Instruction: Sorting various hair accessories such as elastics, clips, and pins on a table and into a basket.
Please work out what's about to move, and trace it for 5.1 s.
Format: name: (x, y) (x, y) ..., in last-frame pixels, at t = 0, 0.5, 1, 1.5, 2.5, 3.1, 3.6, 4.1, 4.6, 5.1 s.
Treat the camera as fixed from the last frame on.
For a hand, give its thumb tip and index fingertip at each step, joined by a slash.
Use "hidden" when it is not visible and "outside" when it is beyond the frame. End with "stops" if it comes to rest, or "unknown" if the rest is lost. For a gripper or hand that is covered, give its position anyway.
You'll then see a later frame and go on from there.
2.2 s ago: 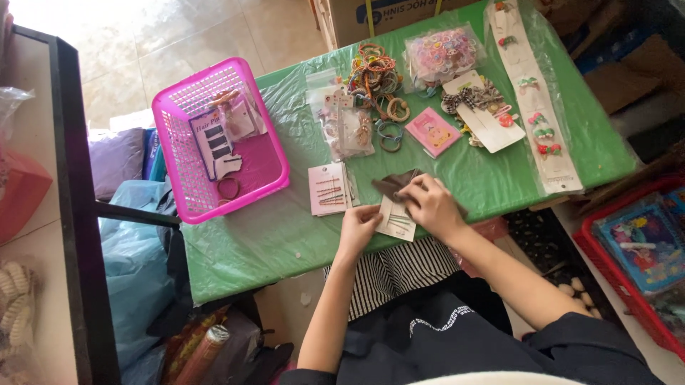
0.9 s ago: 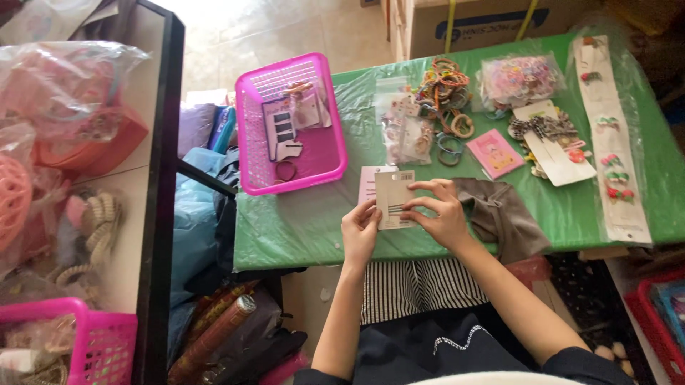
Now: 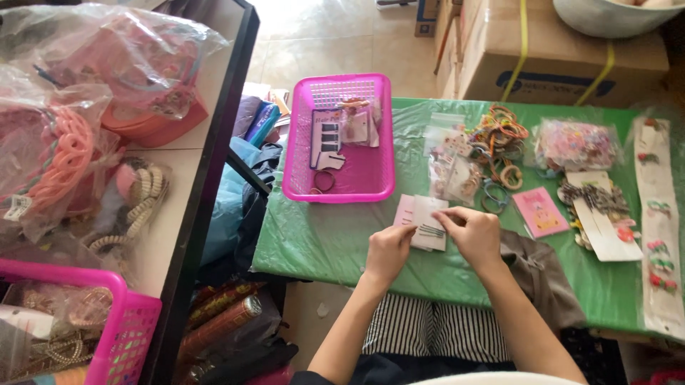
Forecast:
gray-brown cloth: (537, 276) (537, 276) (537, 276) (537, 276) (493, 252) (522, 264) (522, 264) (522, 264) (522, 264) (537, 242)
small torn card with a black hairpin: (331, 161) (335, 162) (346, 154) (431, 223) (460, 255) (414, 210) (437, 205) stops
blue-edged Hair Pin card: (327, 136) (327, 136) (327, 136) (327, 136) (327, 136) (327, 136) (334, 140) (326, 137) (411, 186) (492, 255)
left hand: (413, 233)/(415, 227) (337, 175)/(334, 167) (321, 176)/(319, 169) (412, 222)/(413, 223) (451, 253)/(450, 253) (390, 211)/(387, 207) (327, 163)/(328, 158) (317, 160)/(308, 147) (398, 214)/(399, 208) (467, 264)/(461, 257)
right hand: (437, 212)/(445, 206) (343, 160)/(343, 153) (343, 159)/(345, 151) (455, 214)/(448, 209) (508, 264)/(503, 252) (426, 226)/(427, 211) (340, 152)/(346, 158) (334, 146)/(336, 150) (441, 215)/(440, 215) (541, 249)/(550, 238)

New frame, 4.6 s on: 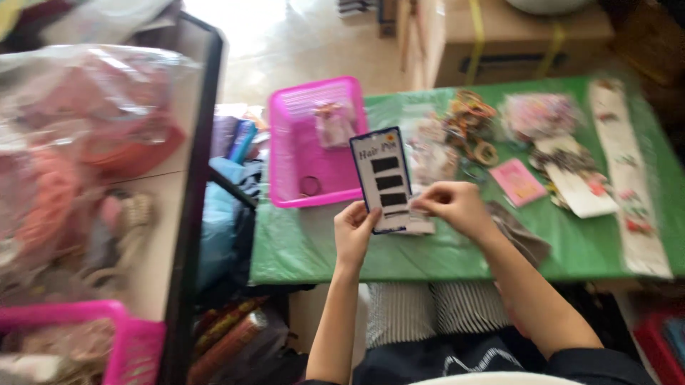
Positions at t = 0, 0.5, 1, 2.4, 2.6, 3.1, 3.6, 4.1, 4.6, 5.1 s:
gray-brown cloth: (518, 235) (514, 213) (465, 194) (509, 248) (487, 248) (508, 214) (466, 196) (471, 198) (495, 224) (467, 212)
blue-edged Hair Pin card: (384, 180) (473, 233) (469, 240) (481, 225) (472, 220) (460, 227) (454, 232) (453, 237) (517, 216) (476, 216)
left hand: (378, 209)/(378, 203) (453, 246)/(446, 241) (446, 242)/(440, 241) (490, 258)/(461, 221) (477, 271)/(462, 222) (438, 237)/(441, 217) (435, 241)/(442, 223) (434, 243)/(443, 226) (491, 232)/(497, 219) (459, 228)/(457, 215)
right hand: (418, 203)/(418, 203) (518, 220)/(525, 207) (469, 209)/(469, 194) (516, 239)/(511, 234) (495, 233)/(488, 230) (508, 218)/(508, 209) (469, 214)/(464, 200) (470, 217)/(470, 203) (498, 239)/(494, 228) (471, 222)/(469, 210)

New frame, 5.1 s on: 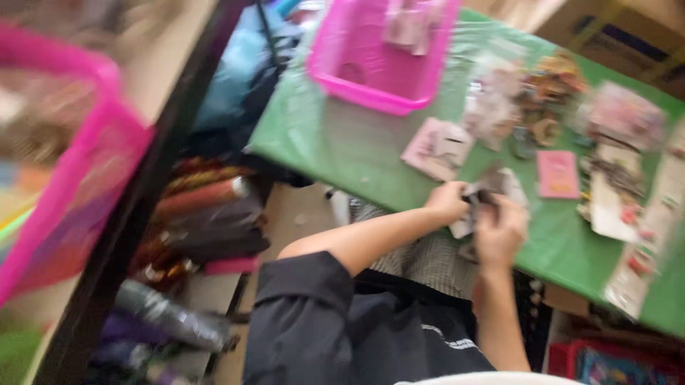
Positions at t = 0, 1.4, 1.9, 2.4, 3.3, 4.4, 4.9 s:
gray-brown cloth: (487, 195) (505, 201) (476, 197) (490, 176) (451, 54) (448, 183) (473, 200)
blue-edged Hair Pin card: (492, 203) (461, 209) (422, 160) stops
clear packet with pale card: (412, 27) (412, 27) (412, 27) (412, 27) (384, 47) (454, 194) (473, 217)
left hand: (465, 207)/(469, 195) (427, 210)/(445, 194) (418, 192)/(427, 166) (443, 67)/(454, 48) (379, 47)/(377, 36) (443, 205)/(451, 185) (448, 215)/(448, 201)
right hand: (486, 206)/(491, 194) (502, 208)/(509, 197) (477, 199)/(485, 188) (492, 169)/(499, 161) (453, 38)/(455, 32) (454, 196)/(458, 182) (474, 224)/(474, 206)

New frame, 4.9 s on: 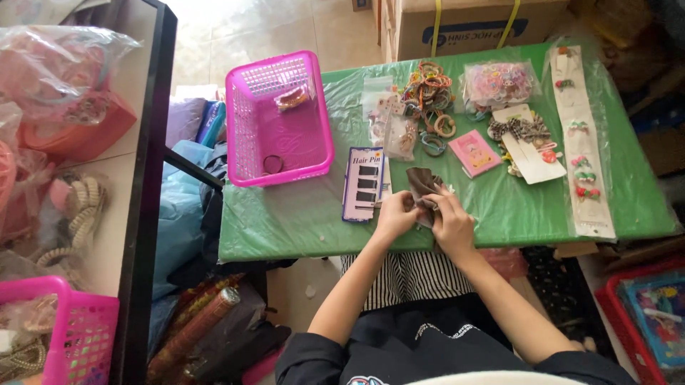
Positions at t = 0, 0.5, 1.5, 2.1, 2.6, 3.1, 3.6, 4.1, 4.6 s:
gray-brown cloth: (425, 190) (457, 182) (449, 191) (442, 178) (386, 126) (397, 123) (395, 162) (453, 174) (426, 179)
clear packet with pale card: (437, 203) (436, 192) (378, 156) (365, 126) (342, 125) stops
packet with orange hair clip: (292, 98) (292, 98) (292, 98) (292, 98) (300, 101) (294, 89) (389, 182) (431, 183) (432, 180)
left hand: (422, 212)/(416, 201) (425, 207)/(420, 178) (393, 176)/(355, 142) (386, 139)/(349, 120) (301, 119)/(291, 91) (292, 99)/(290, 103) (400, 189)/(404, 180) (421, 199)/(421, 184) (411, 174)/(428, 159)
right hand: (438, 209)/(427, 195) (465, 185)/(462, 175) (464, 201)/(456, 193) (451, 183)/(445, 176) (395, 129)/(388, 122) (406, 126)/(399, 118) (416, 182)/(405, 168) (456, 179)/(451, 165) (440, 202)/(429, 184)

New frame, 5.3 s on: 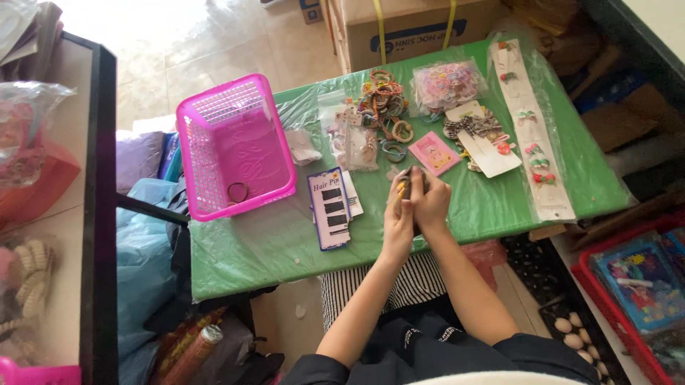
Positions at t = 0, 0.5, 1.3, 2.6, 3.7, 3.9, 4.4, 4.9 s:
gray-brown cloth: (413, 184) (412, 172) (350, 141) (358, 136) (422, 185) (416, 202) (415, 187) (426, 204)
packet with orange hair clip: (400, 189) (363, 151) (335, 136) stops
bear-shaped card with white hair clips: (271, 114) (271, 114) (265, 113) (269, 109) (418, 196) (418, 193) (406, 185) (400, 190)
left hand: (406, 199)/(404, 175) (369, 176)/(362, 152) (263, 114)/(264, 124) (271, 121)/(273, 121) (397, 187)/(408, 176) (407, 193)/(402, 170) (403, 193)/(399, 185) (384, 192)/(382, 185)
right hand: (414, 168)/(412, 180) (413, 159)/(416, 160) (351, 119)/(349, 124) (366, 111)/(360, 116) (439, 174)/(431, 166) (444, 177)/(426, 171) (420, 182)/(417, 176) (412, 193)/(419, 182)

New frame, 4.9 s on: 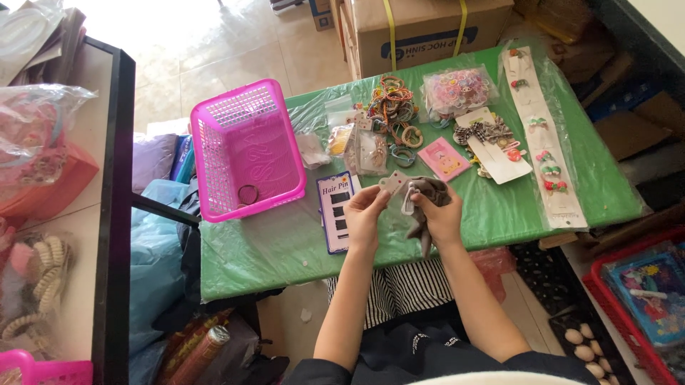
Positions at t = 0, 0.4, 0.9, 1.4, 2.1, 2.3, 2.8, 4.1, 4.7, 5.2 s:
gray-brown cloth: (428, 205) (406, 211) (405, 192) (397, 193) (412, 206) (419, 203) (451, 181) (321, 151) (347, 152) (396, 164)
bear-shaped card with white hair clips: (401, 191) (384, 214) (401, 220) (402, 211) (404, 199) (406, 213) (375, 158) (393, 144) (393, 144) hidden
dark hair elastic: (248, 194) (248, 194) (248, 194) (248, 194) (248, 194) (248, 194) (248, 194) (255, 192) (272, 145) (368, 127)
left hand: (386, 194)/(384, 187) (381, 214)/(378, 231) (399, 244)/(393, 222) (394, 201)/(391, 199) (394, 221)/(399, 198) (393, 221)/(392, 193) (369, 165)/(367, 159) (252, 197)/(252, 193) (282, 161)/(282, 151) (367, 135)/(367, 131)
right hand: (414, 194)/(421, 183) (404, 235)/(409, 211) (415, 205)/(408, 196) (410, 203)/(406, 192) (405, 207)/(407, 199) (425, 190)/(419, 191) (472, 160)/(456, 154) (327, 131)/(320, 137) (357, 130)/(352, 132) (400, 143)/(395, 144)

